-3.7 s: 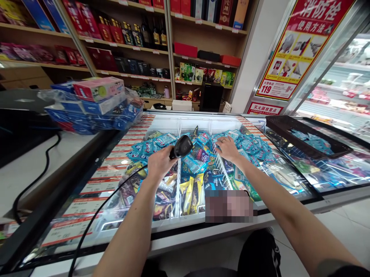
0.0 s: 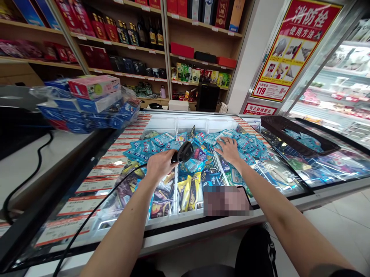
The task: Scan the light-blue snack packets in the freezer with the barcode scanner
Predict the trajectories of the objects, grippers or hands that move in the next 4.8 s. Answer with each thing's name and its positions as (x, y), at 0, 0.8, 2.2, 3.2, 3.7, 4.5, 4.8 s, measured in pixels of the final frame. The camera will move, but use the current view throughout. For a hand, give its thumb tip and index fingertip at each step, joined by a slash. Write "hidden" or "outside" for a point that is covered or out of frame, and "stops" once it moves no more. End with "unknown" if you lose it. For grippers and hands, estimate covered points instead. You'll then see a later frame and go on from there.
black corded barcode scanner: (183, 153) (176, 148) (175, 148) (180, 151) (186, 153) stops
light-blue snack packet: hidden hidden (193, 148) hidden hidden (208, 139) (207, 140)
left hand: (178, 161)/(176, 154) (171, 157)/(168, 151) (172, 157)/(167, 152) (175, 159)/(173, 153) (181, 161)/(178, 154) stops
right hand: (216, 149)/(217, 141) (212, 144)/(213, 140) (197, 151)/(200, 147) unknown

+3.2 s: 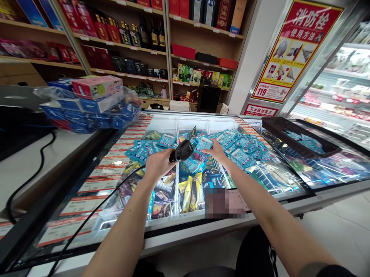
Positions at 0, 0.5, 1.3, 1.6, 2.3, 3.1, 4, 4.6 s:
black corded barcode scanner: (182, 152) (188, 153) (189, 153) (189, 153) (190, 152) (191, 153) (194, 156) (195, 157)
light-blue snack packet: hidden hidden (209, 140) (209, 140) (208, 141) (209, 140) (230, 143) hidden
left hand: (177, 160)/(174, 154) (182, 162)/(179, 155) (184, 162)/(181, 154) (183, 162)/(181, 154) (184, 161)/(182, 153) (185, 161)/(183, 154) (186, 164)/(187, 157) (188, 164)/(188, 157)

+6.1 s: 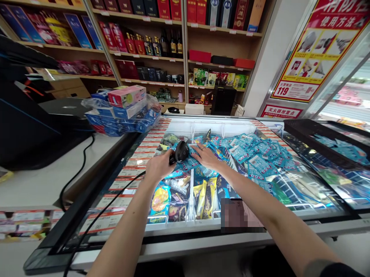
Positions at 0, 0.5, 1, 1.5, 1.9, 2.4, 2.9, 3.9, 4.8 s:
black corded barcode scanner: (180, 152) (201, 152) (210, 151) (213, 152) (214, 155) (212, 155) (211, 155) (212, 154) (222, 152)
bunch of light-blue snack packets: (189, 162) (217, 158) (229, 160) (229, 160) (229, 160) (229, 160) (229, 160) (229, 160) hidden
left hand: (175, 163)/(173, 155) (196, 162)/(195, 153) (203, 161)/(204, 151) (206, 160)/(207, 152) (206, 162)/(208, 154) (205, 162)/(206, 154) (204, 162)/(205, 155) (205, 162)/(206, 155) (214, 160)/(215, 152)
right hand: (193, 155)/(191, 146) (225, 152)/(220, 143) (235, 154)/(231, 150) (241, 148)/(235, 144) (236, 148)/(231, 145) (245, 168)/(237, 153) (251, 164)/(244, 155) (238, 153)/(240, 140) (246, 149)/(245, 143)

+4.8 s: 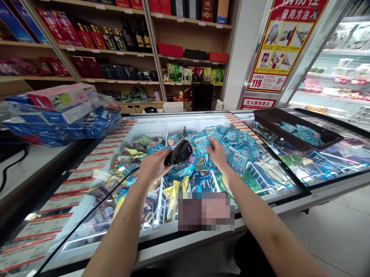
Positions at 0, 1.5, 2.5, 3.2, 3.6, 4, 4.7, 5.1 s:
black corded barcode scanner: (180, 153) (161, 151) (167, 154) (174, 154) (177, 154) stops
light-blue snack packet: (201, 143) (224, 145) (224, 145) hidden hidden hidden hidden hidden
light-blue snack packet: hidden hidden (190, 150) (201, 140) stops
left hand: (171, 162)/(172, 154) (154, 161)/(153, 152) (159, 163)/(159, 154) (165, 164)/(166, 155) (167, 164)/(169, 155) stops
right hand: (207, 146)/(207, 140) (201, 151)/(199, 143) (194, 157)/(198, 147) (208, 145)/(211, 140) stops

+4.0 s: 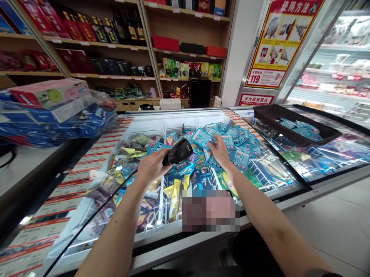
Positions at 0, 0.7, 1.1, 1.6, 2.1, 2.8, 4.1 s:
black corded barcode scanner: (180, 152) (180, 154) (180, 154) (177, 153) (166, 149) (172, 150) (184, 159)
light-blue snack packet: (202, 138) (202, 140) (202, 140) (229, 132) (226, 135) (226, 135) hidden
light-blue snack packet: hidden hidden hidden hidden hidden (194, 150) (202, 142)
left hand: (170, 162)/(171, 153) (171, 163)/(172, 154) (170, 163)/(171, 154) (167, 162)/(169, 152) (161, 160)/(158, 151) (164, 161)/(164, 152) (174, 167)/(177, 159)
right hand: (208, 143)/(211, 138) (209, 144)/(211, 139) (209, 144)/(211, 139) (230, 136)/(235, 131) (204, 151)/(201, 141) (197, 154)/(203, 148) (211, 144)/(211, 138)

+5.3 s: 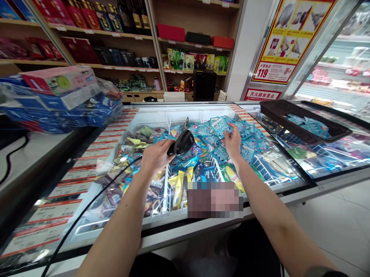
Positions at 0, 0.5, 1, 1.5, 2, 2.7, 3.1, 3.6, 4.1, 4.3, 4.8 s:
light-blue snack packet: (221, 126) (232, 126) (232, 127) (232, 127) (232, 127) hidden hidden hidden hidden hidden hidden
light-blue snack packet: hidden hidden hidden (196, 148) (204, 138) (204, 136) (205, 136) (206, 134) (206, 134) (206, 134) (212, 127)
right hand: (226, 131)/(228, 125) (228, 131)/(233, 125) (203, 149)/(199, 145) (200, 153)/(201, 145) (209, 142)/(210, 135) (211, 140)/(212, 134) (211, 139)/(212, 134) (211, 140)/(213, 134) (212, 139)/(213, 134) (211, 139)/(213, 134) (217, 134)/(221, 129)

